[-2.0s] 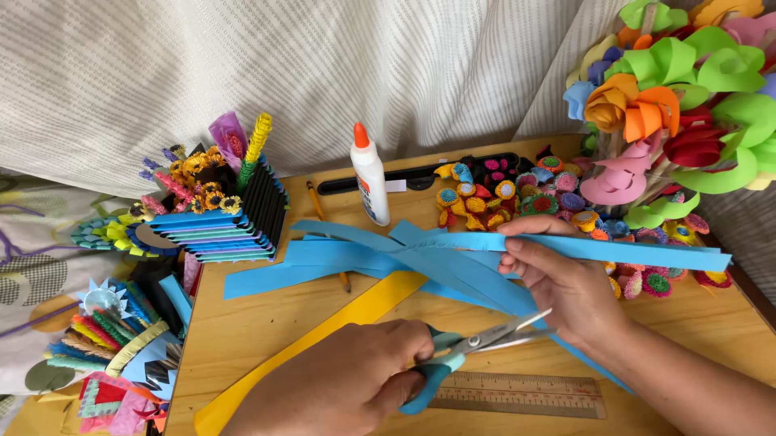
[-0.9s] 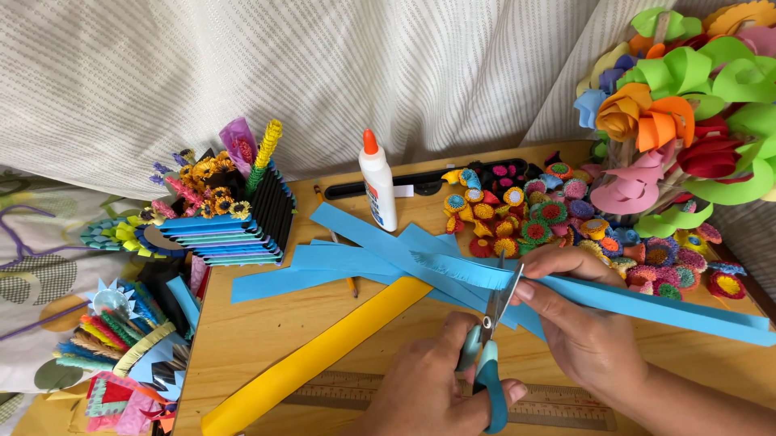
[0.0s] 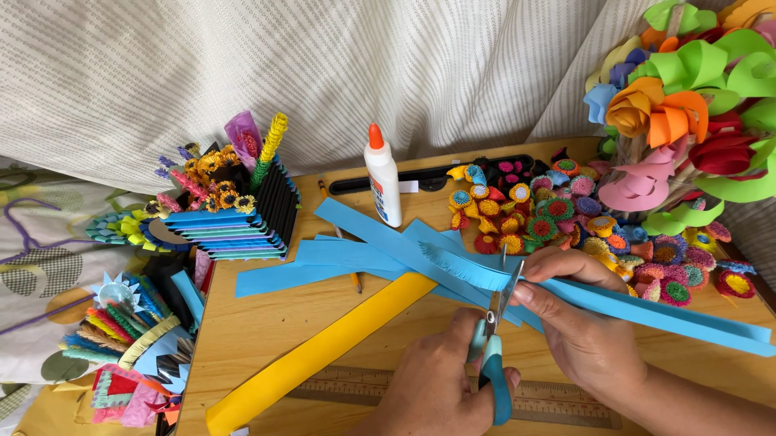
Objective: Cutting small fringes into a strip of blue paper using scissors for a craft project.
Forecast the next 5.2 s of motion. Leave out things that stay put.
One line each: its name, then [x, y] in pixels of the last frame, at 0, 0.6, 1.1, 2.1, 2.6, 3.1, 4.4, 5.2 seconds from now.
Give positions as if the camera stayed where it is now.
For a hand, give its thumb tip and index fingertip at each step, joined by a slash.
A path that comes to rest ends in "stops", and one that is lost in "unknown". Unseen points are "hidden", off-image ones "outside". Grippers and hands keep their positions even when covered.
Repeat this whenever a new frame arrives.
left hand: [514, 377]/[490, 336] [508, 375]/[489, 347] [511, 384]/[487, 354] [516, 390]/[493, 355] [513, 383]/[489, 356] [510, 380]/[491, 357] [513, 383]/[494, 356] [511, 386]/[483, 362]

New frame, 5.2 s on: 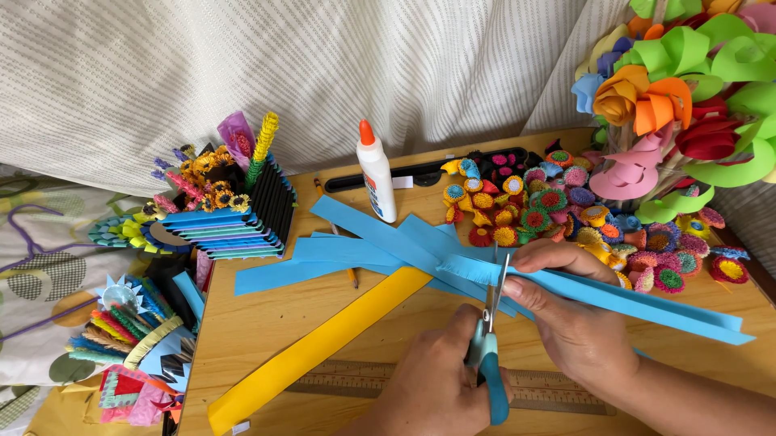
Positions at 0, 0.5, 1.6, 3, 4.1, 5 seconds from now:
left hand: [506, 376]/[479, 352] [505, 377]/[480, 352] [504, 374]/[483, 349] [500, 379]/[476, 353] [486, 371]/[477, 349] [496, 373]/[476, 350]

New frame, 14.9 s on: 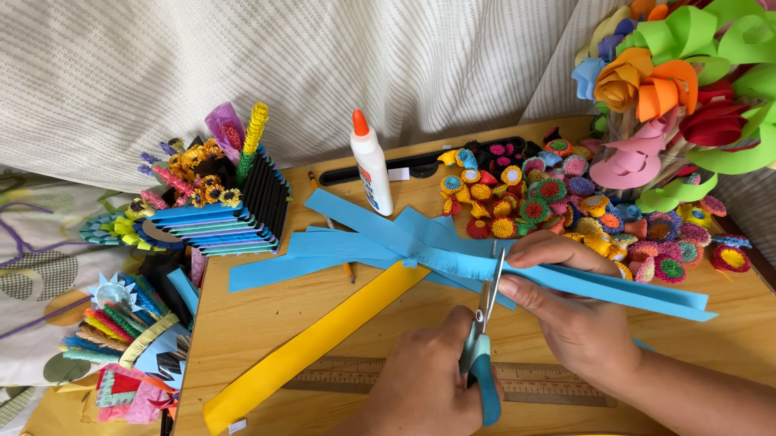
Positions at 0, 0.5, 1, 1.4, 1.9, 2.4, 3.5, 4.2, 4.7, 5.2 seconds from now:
teal-handled scissors: [479, 322] [479, 321] [480, 325] [479, 323] [477, 324] [478, 323] [478, 325] [478, 324] [475, 323] [452, 330]
folded blue paper strip with fringe: [521, 271] [520, 273] [517, 275] [516, 273] [512, 274] [512, 274] [508, 275] [509, 270] [505, 269] [501, 265]
left hand: [491, 380]/[471, 352] [494, 380]/[470, 353] [494, 381]/[471, 356] [491, 384]/[470, 357] [489, 382]/[467, 359] [497, 380]/[468, 357] [492, 385]/[467, 362] [492, 381]/[472, 355] [481, 378]/[466, 358] [425, 380]/[432, 322]
right hand: [504, 285]/[516, 267] [502, 288]/[514, 270] [503, 291]/[517, 272] [503, 289]/[516, 271] [500, 290]/[512, 271] [500, 289]/[512, 271] [498, 291]/[510, 273] [504, 286]/[516, 267] [502, 285]/[513, 267] [515, 264]/[514, 246]

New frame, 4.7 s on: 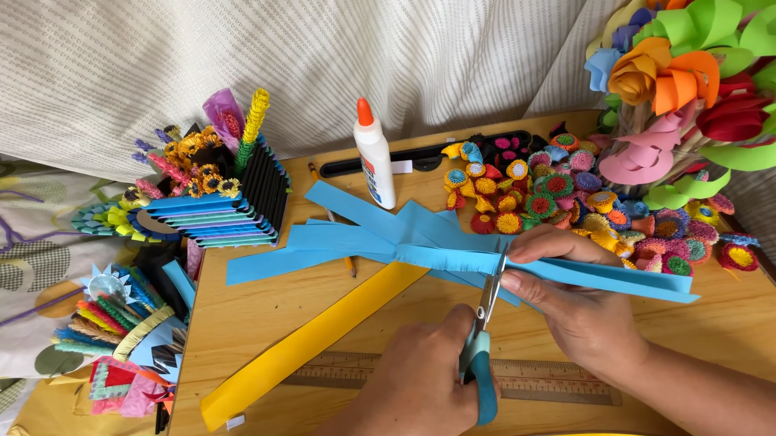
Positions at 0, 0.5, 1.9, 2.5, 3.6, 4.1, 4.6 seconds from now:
teal-handled scissors: [479, 319] [456, 326] [444, 339] stops
folded blue paper strip with fringe: [510, 264] [506, 260] [477, 270] [471, 280] [470, 287] stops
left hand: [484, 375]/[470, 354] [427, 376]/[434, 317] [448, 277]/[443, 262] [452, 283]/[449, 284] [450, 288]/[451, 292] [453, 290]/[445, 287] [448, 284]/[450, 290]
right hand: [507, 280]/[519, 262] [521, 259]/[521, 241] [498, 270]/[486, 259] [474, 294]/[471, 268] [469, 300]/[465, 273] [480, 282]/[470, 274] [469, 305]/[462, 278]

